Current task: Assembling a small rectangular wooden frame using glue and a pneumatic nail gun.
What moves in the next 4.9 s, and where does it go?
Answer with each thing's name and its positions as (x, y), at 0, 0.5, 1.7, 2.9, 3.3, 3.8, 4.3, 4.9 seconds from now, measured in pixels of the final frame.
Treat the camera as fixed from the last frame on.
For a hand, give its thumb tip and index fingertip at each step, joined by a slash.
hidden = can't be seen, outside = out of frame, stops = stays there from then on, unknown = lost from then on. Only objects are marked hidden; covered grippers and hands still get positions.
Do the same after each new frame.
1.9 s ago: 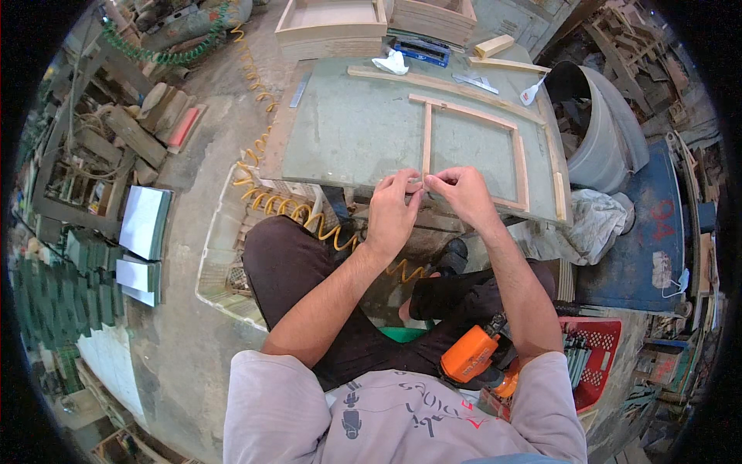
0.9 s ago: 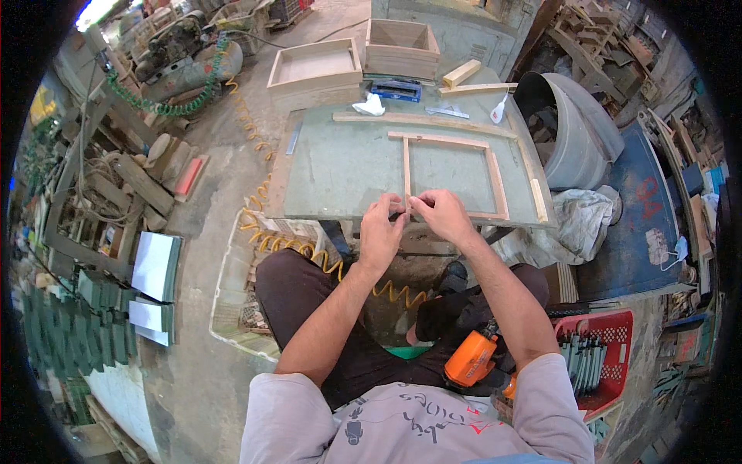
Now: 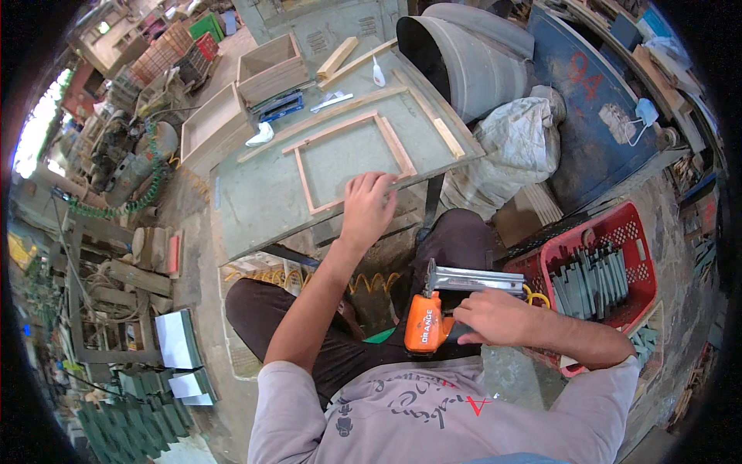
left hand: (390, 192)/(391, 178) (400, 183)/(399, 167) (355, 123)/(356, 118) (310, 174)/(306, 160) (311, 228)/(304, 212) (316, 225)/(313, 212) stops
right hand: (464, 343)/(465, 320) (478, 332)/(465, 314) (477, 337)/(450, 311) (414, 187)/(408, 171) (417, 184)/(410, 171) stops

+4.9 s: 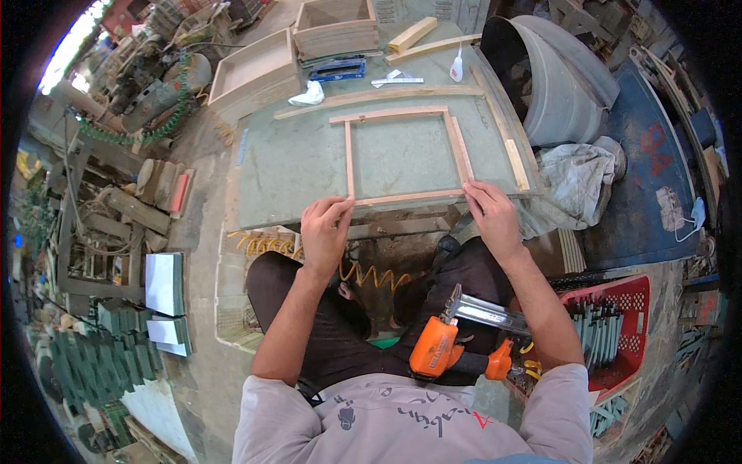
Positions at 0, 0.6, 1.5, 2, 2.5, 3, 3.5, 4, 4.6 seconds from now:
orange pneumatic nail gun: (460, 340) (460, 340) (465, 326) (462, 328) (463, 327) (492, 272) (499, 245) stops
left hand: (350, 209)/(350, 199) (351, 197)/(350, 181) (452, 189)/(460, 178) (449, 188)/(455, 179) (445, 188)/(453, 180) (450, 188)/(458, 179) stops
right hand: (470, 198)/(469, 186) (473, 188)/(469, 166) (480, 364)/(475, 318) (476, 358)/(468, 322) (475, 357)/(469, 318) (508, 293)/(491, 263) (519, 270)/(499, 233) stops

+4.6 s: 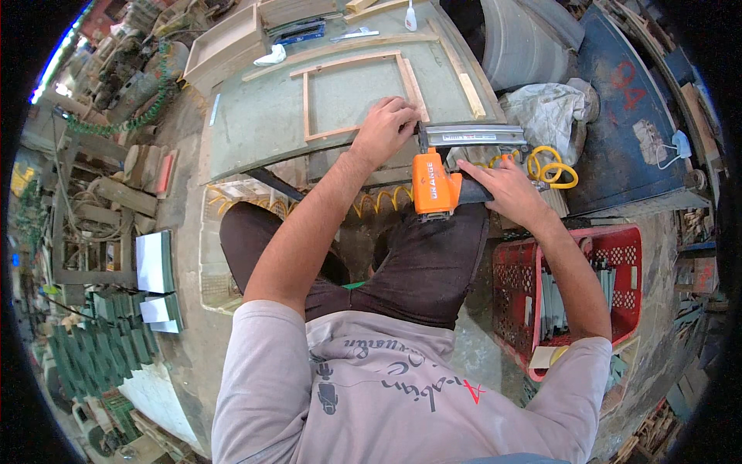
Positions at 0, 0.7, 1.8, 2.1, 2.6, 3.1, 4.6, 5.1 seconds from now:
orange pneumatic nail gun: (461, 169) (461, 240) (419, 281) (369, 257) (369, 257) (369, 257) (374, 197) (375, 196)
left hand: (412, 122)/(415, 115) (412, 121)/(417, 111) (330, 149)/(310, 130) (327, 147)/(307, 130) (329, 150)/(309, 134) (328, 150)/(321, 138) (324, 151)/(328, 139) unknown
right hand: (491, 200)/(460, 160) (496, 268)/(465, 231) (456, 320)/(443, 272) (388, 195)/(375, 157) (340, 156)/(320, 134) (353, 159)/(336, 136) (417, 232)/(369, 183) unknown

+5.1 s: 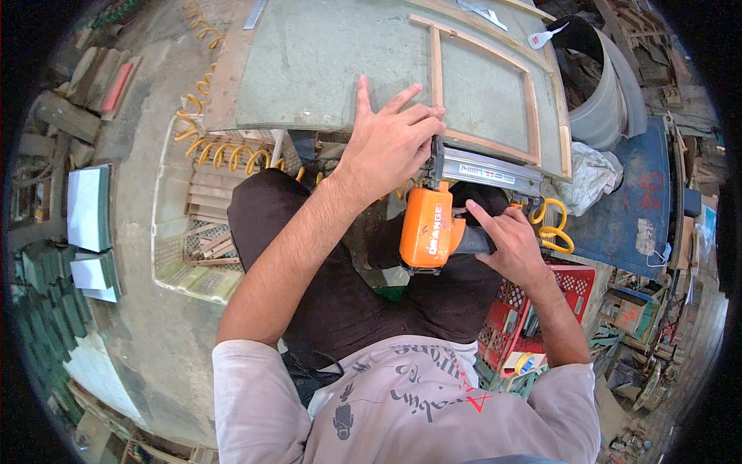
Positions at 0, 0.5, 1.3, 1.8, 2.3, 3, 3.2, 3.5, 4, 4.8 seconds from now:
rectangular wooden frame: (484, 94) (483, 94) (486, 94) (486, 94) (482, 101) (489, 81) (510, 78) (460, 94) (474, 98) (481, 97)
orange pneumatic nail gun: (456, 213) (456, 211) (466, 293) stops

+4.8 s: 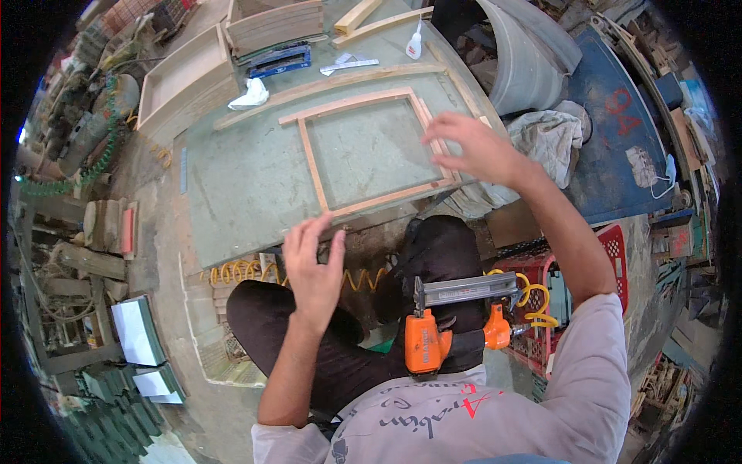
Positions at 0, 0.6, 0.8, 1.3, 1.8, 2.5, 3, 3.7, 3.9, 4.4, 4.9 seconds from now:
orange pneumatic nail gun: (452, 325) (452, 325) (452, 325) (452, 325) (452, 325) (451, 324) (441, 319) (442, 318) (440, 318) (471, 263) (478, 225)
left hand: (338, 235)/(332, 218) (319, 226)/(319, 213) (319, 225)/(319, 212) (381, 206)/(380, 185) (431, 184)/(431, 170) (426, 180)/(419, 172) (425, 179)/(418, 171) (424, 180)/(417, 172) (424, 179)/(418, 172) (427, 178)/(421, 170) (426, 180)/(427, 172)
right hand: (438, 155)/(429, 140) (453, 188)/(450, 179) (450, 187)/(450, 179) (444, 182)/(445, 177) (455, 189)/(444, 175) (476, 341)/(471, 330) (467, 355)/(458, 330) (469, 346)/(446, 314) (463, 344)/(446, 310) (498, 280)/(480, 257) (505, 246)/(487, 219)

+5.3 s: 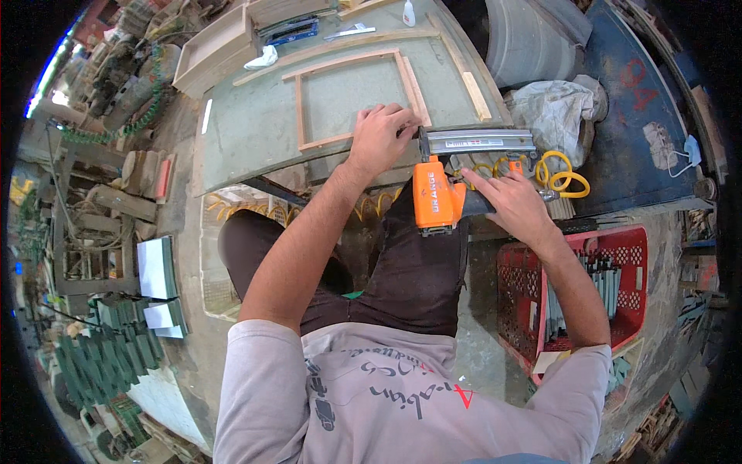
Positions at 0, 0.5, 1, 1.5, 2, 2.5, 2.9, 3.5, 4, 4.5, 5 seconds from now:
orange pneumatic nail gun: (463, 179) (463, 177) (448, 264) (430, 288) (410, 291) (410, 291) (410, 291) (410, 291) (410, 291) (408, 291) (427, 285)
left hand: (411, 131)/(413, 124) (411, 129)/(414, 121) (406, 129)/(409, 103) (306, 152)/(295, 133) (318, 155)/(302, 137) (320, 154)/(305, 138) (320, 157)/(306, 143) (320, 155)/(305, 143) (319, 157)/(317, 144) stops
right hand: (493, 207)/(466, 169) (489, 208)/(468, 170) (476, 287)/(449, 254) (453, 331)/(426, 290) (404, 268)/(392, 233) (328, 139)/(341, 141) (332, 143)/(341, 146) (327, 143)/(339, 145) (330, 139)/(338, 143) (421, 324)/(402, 271) (454, 330)/(419, 270)

